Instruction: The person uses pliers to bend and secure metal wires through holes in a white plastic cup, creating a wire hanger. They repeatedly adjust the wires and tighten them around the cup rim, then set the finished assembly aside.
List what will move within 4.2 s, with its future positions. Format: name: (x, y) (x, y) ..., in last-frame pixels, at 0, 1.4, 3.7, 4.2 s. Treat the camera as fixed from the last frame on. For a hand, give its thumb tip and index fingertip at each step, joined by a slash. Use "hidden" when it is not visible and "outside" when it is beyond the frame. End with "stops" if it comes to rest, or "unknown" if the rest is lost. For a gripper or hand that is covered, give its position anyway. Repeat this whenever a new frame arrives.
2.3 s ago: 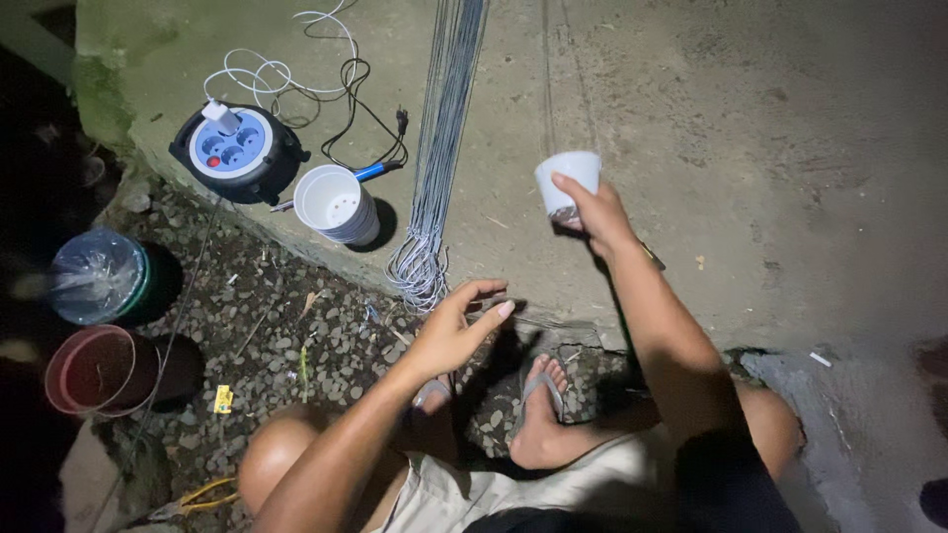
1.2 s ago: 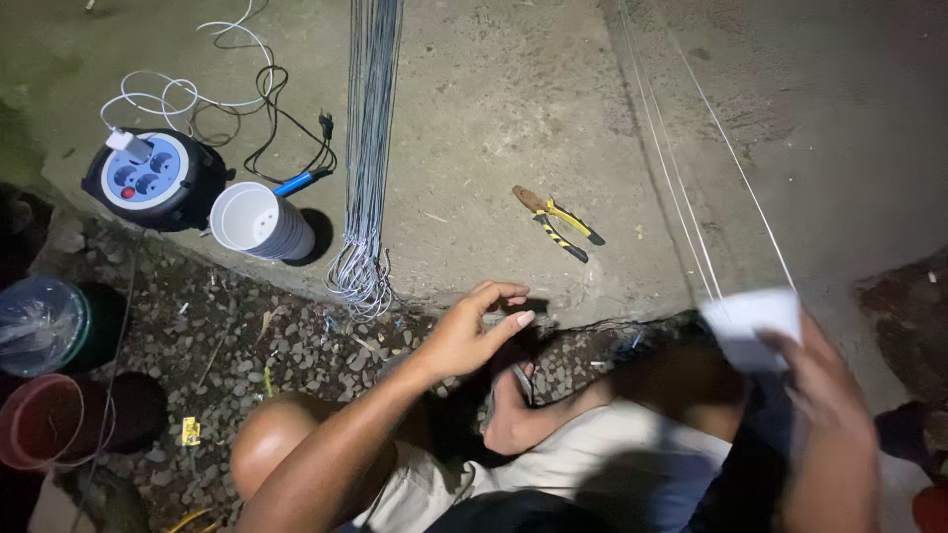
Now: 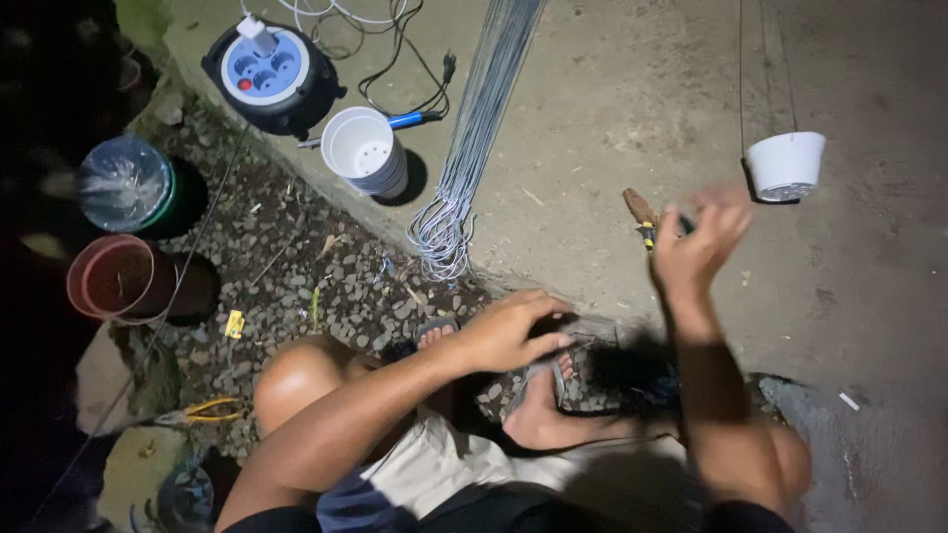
right hand: (671, 205)/(688, 201) (442, 262)/(442, 259) (536, 278)/(538, 203) (545, 267)/(530, 249)

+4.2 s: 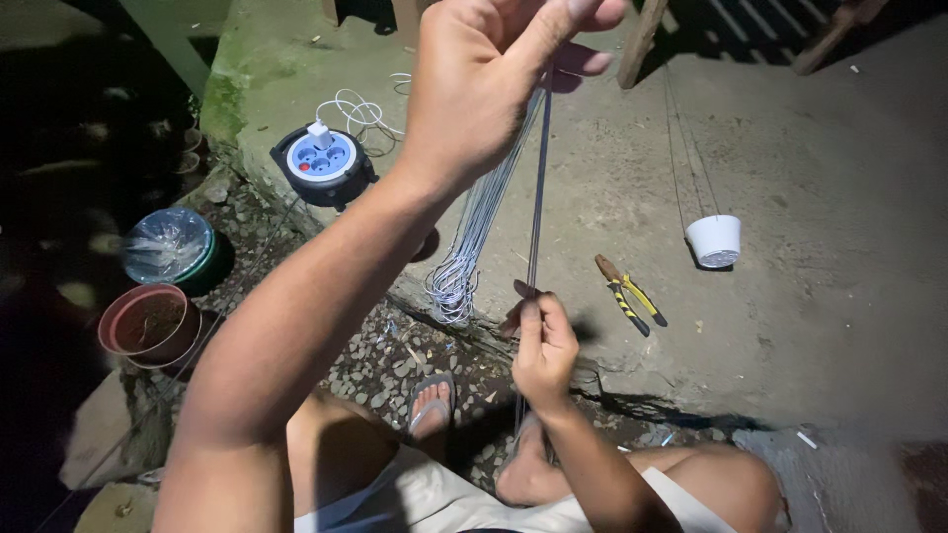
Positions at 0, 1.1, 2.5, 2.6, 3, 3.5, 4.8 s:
three-strand metal wire hanger: (539, 192) (514, 201) (502, 192) (501, 193) (488, 209) (472, 202) (504, 196)
left hand: (568, 4)/outside (507, 78)/(525, 42) (543, 124)/(528, 94) (537, 131)/(527, 92) (516, 137)/(508, 104) (478, 122)/(461, 99) (514, 142)/(540, 104)
right hand: (527, 307)/(516, 295) (526, 275)/(535, 272) (495, 263)/(507, 261) (498, 264)/(504, 259) (490, 262)/(497, 258) (497, 270)/(497, 263) (506, 281)/(502, 273)

